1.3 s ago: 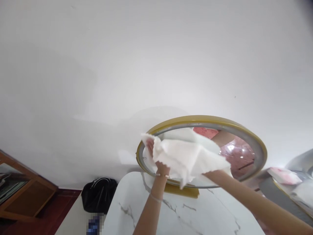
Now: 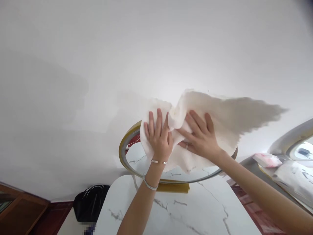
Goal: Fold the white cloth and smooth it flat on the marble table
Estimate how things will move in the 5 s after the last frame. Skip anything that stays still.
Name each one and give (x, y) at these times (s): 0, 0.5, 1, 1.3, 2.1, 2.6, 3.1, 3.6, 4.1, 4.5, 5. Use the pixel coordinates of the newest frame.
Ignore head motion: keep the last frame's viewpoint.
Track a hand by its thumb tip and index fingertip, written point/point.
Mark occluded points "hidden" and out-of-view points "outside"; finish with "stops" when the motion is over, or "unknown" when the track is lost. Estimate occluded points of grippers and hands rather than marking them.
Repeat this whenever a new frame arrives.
white cloth: (196, 131) (177, 188) (183, 136) (215, 156) (176, 207) outside outside outside outside outside outside
left hand: (166, 130)/(168, 116) (162, 189)/(162, 178) (167, 123)/(163, 108) (218, 148)/(212, 147) (158, 221)/(170, 213) outside/(158, 234) (149, 234)/(151, 219) outside outside outside (198, 228)/outside

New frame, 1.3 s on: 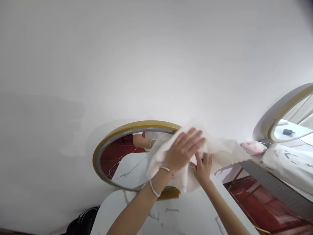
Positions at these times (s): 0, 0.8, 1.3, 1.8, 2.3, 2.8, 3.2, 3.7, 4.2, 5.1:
white cloth: (190, 157) (166, 217) outside outside outside outside outside outside (241, 227) outside
left hand: (186, 149)/(186, 148) outside/(160, 224) outside outside outside outside outside outside outside (195, 219)/(191, 204)
right hand: (190, 162)/(190, 151) (185, 218)/(181, 193) outside (200, 233)/(195, 230) outside outside (232, 234)/(227, 231) (248, 205)/(243, 203) (296, 211)/(288, 206) (226, 205)/(221, 192)

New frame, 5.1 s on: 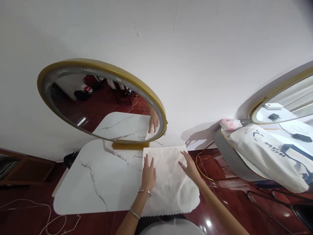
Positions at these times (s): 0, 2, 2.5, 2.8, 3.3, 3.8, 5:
white cloth: (169, 181) (166, 161) (170, 165) (169, 155) (169, 175) (168, 163) (145, 176)
left hand: (152, 164)/(153, 156) (163, 142)/(164, 138) (167, 156)/(165, 146) (166, 148)/(165, 141) (167, 191)/(165, 175) (164, 176)/(162, 163) (159, 156)/(159, 146)
right hand: (179, 160)/(179, 152) (165, 139)/(165, 135) (173, 151)/(174, 143) (175, 143)/(175, 137) (177, 182)/(178, 168) (173, 171)/(175, 158) (153, 185)/(155, 169)

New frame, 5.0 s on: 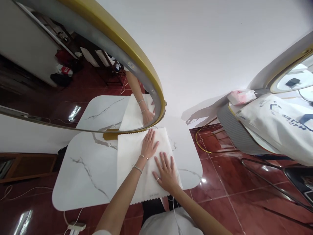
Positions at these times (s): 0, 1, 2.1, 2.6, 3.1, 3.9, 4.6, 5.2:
white cloth: (146, 165) (136, 166) (127, 167) (128, 172) (109, 187) (124, 182) (86, 177) (99, 157)
left hand: (159, 142)/(157, 132) (156, 149)/(157, 138) (131, 149)/(128, 139) (132, 154)/(129, 142) (114, 171)/(113, 159) (120, 176)/(117, 165) (70, 155)/(71, 151) (96, 142)/(94, 133)
right hand: (154, 172)/(155, 157) (142, 174)/(143, 161) (135, 151)/(136, 140) (136, 155)/(138, 144) (119, 171)/(119, 159) (131, 179)/(130, 168) (108, 151)/(107, 144) (100, 139)/(104, 130)

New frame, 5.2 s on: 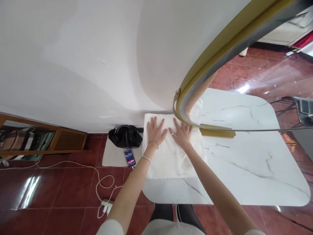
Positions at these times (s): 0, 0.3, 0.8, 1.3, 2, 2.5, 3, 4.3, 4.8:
white cloth: (172, 147) (173, 150) (173, 144) (170, 179) (169, 153) (187, 170) (173, 162) (202, 155) (284, 217)
left hand: (166, 130)/(165, 120) (170, 136)/(171, 126) (167, 128)/(169, 120) (159, 182)/(159, 168) (164, 158)/(160, 145) (186, 179)/(184, 165) (169, 165)/(167, 153) (187, 146)/(190, 140) (291, 211)/outside
right hand: (171, 128)/(175, 118) (172, 133)/(171, 125) (172, 129)/(171, 120) (171, 186)/(168, 171) (169, 156)/(169, 145) (188, 178)/(187, 166) (172, 165)/(171, 154) (194, 168)/(194, 158) unknown

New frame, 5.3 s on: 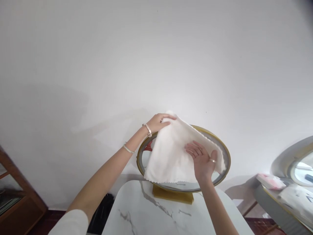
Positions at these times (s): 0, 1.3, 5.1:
left hand: (169, 124)/(176, 123) (188, 126)/(186, 124) unknown

